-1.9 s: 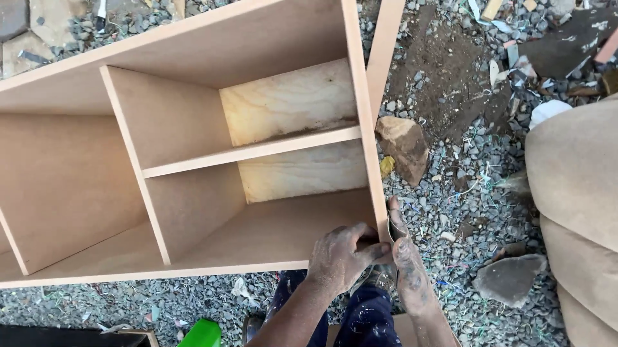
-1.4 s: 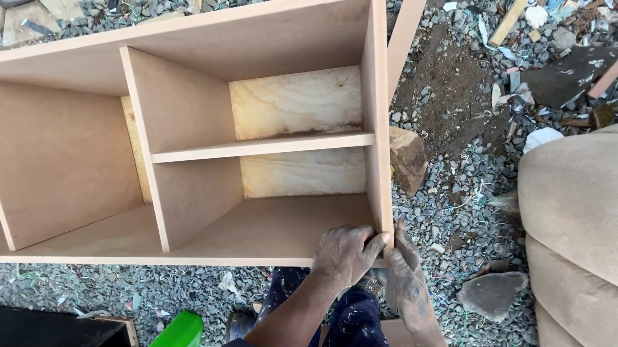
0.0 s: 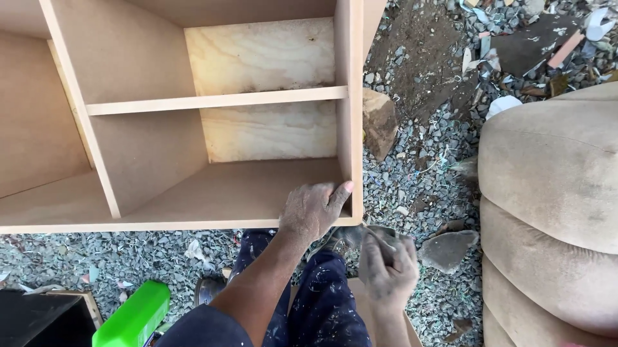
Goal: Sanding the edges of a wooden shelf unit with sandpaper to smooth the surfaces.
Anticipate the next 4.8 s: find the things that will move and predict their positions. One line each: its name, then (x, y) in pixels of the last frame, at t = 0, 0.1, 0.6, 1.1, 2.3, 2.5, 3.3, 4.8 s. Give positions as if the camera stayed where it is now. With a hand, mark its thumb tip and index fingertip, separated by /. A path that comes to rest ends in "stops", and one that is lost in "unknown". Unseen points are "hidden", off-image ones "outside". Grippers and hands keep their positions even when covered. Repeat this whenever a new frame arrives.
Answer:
worn brown sandpaper sheet: (380, 241) (380, 236) (375, 195) (372, 220) (378, 217) (396, 215) (372, 235) (363, 196)
left hand: (351, 184)/(329, 209) (351, 185)/(328, 209) (349, 181)/(330, 205) (350, 183)/(330, 206) (357, 201)/(338, 209) (376, 240)/(376, 242) (340, 181)/(327, 181) (327, 184)/(320, 185)
right hand: (367, 243)/(378, 239) (368, 237)/(376, 230) (358, 213)/(364, 217) (353, 220)/(358, 225) (373, 221)/(375, 211) (387, 220)/(390, 214) (378, 213)/(362, 217) (385, 181)/(359, 190)

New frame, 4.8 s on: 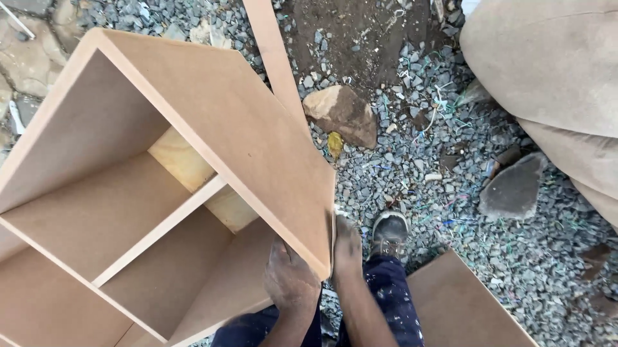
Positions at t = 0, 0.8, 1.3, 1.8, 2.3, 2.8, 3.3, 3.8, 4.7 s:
worn brown sandpaper sheet: (337, 231) (355, 251) (344, 249) (339, 241) (278, 203) (271, 195) stops
left hand: (288, 247)/(290, 244) (282, 238)/(295, 246) (282, 239)/(295, 247) (281, 235)/(294, 247) (283, 235)/(297, 249) (295, 255)/(298, 255) (304, 285)/(287, 261) (296, 279)/(290, 258) (282, 287)/(284, 266)
right hand: (343, 212)/(338, 219) (336, 240)/(337, 232) (343, 274)/(333, 256) (337, 259)/(330, 245) (279, 226)/(285, 216) (275, 204)/(282, 207) (278, 200)/(284, 203) (276, 203)/(281, 205) (280, 205)/(282, 206)

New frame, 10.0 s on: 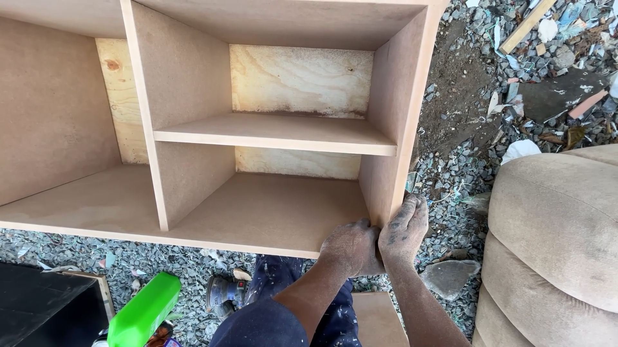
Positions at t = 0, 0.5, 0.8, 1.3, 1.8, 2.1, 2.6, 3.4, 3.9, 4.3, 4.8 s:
worn brown sandpaper sheet: (410, 186) (411, 187) (410, 186) (414, 187) (417, 237) (404, 264) (407, 238) (416, 250) (401, 250) (445, 306) outside
left hand: (378, 258)/(378, 244) (393, 263)/(378, 244) (392, 263)/(380, 243) (387, 263)/(380, 237) (380, 261)/(370, 238) (378, 260)/(368, 240) (382, 259)/(371, 243) (386, 262)/(375, 251) (391, 254)/(382, 253) (382, 267)/(385, 245) outside
right hand: (415, 201)/(403, 201) (416, 201)/(402, 204) (414, 200)/(403, 205) (417, 199)/(403, 203) (423, 227)/(408, 226) (410, 254)/(396, 255) (406, 259)/(394, 246) (413, 247)/(396, 230) (423, 246)/(407, 237) (479, 305)/(460, 283) outside

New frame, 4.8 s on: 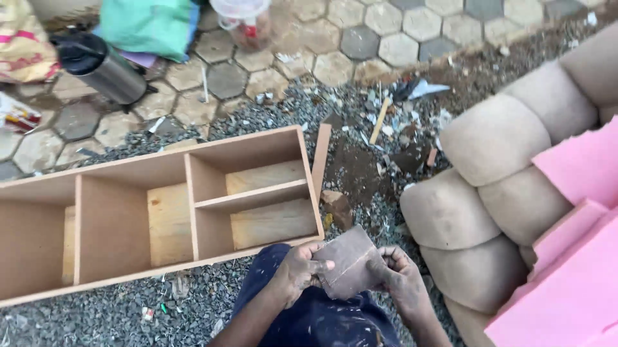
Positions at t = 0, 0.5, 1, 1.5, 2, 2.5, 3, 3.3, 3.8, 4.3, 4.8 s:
worn brown sandpaper sheet: (350, 262) (368, 283) (377, 299) (209, 314) (78, 342) (100, 338) (144, 345) outside (157, 298) (119, 317) (129, 310)
worn dark brown sandpaper sheet: hidden (328, 281) (279, 296) (203, 316) (62, 317) outside (115, 324) outside outside outside outside
left hand: (335, 265)/(336, 247) (329, 296)/(336, 270) (244, 317)/(247, 274) (160, 327)/(177, 288) (25, 333)/(56, 291) outside/(32, 323) (111, 336)/(124, 330) outside outside outside outside
right hand: (369, 262)/(375, 260) (394, 278)/(392, 293) (401, 309)/(393, 280) (218, 328)/(242, 277) outside/(114, 298) (102, 319)/(125, 307) (140, 325)/(157, 330) (108, 341)/(132, 320) (159, 307)/(184, 263) (113, 327)/(143, 276) (129, 318)/(144, 261)

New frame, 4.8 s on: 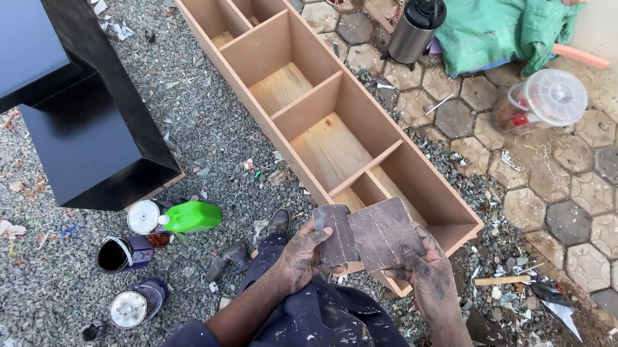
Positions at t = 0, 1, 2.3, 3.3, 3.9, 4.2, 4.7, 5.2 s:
worn brown sandpaper sheet: (384, 234) (333, 233) (223, 155) (213, 186) (210, 178) (196, 149) (153, 172) (219, 159)
worn dark brown sandpaper sheet: (335, 235) (295, 227) (176, 155) (191, 219) (190, 216) (173, 209) (125, 187) hidden
left hand: (331, 229)/(333, 216) (303, 226)/(303, 214) (173, 151)/(182, 146) (191, 215)/(183, 211) (188, 215)/(182, 210) (163, 214)/(163, 209) (104, 182)/(133, 174) (198, 152)/(211, 148)
right hand: (399, 249)/(413, 223) (346, 242)/(354, 221) (238, 151)/(252, 141) (223, 165)/(217, 157) (216, 157)/(216, 153) (207, 130)/(210, 127) (177, 161)/(186, 166) (240, 163)/(254, 163)

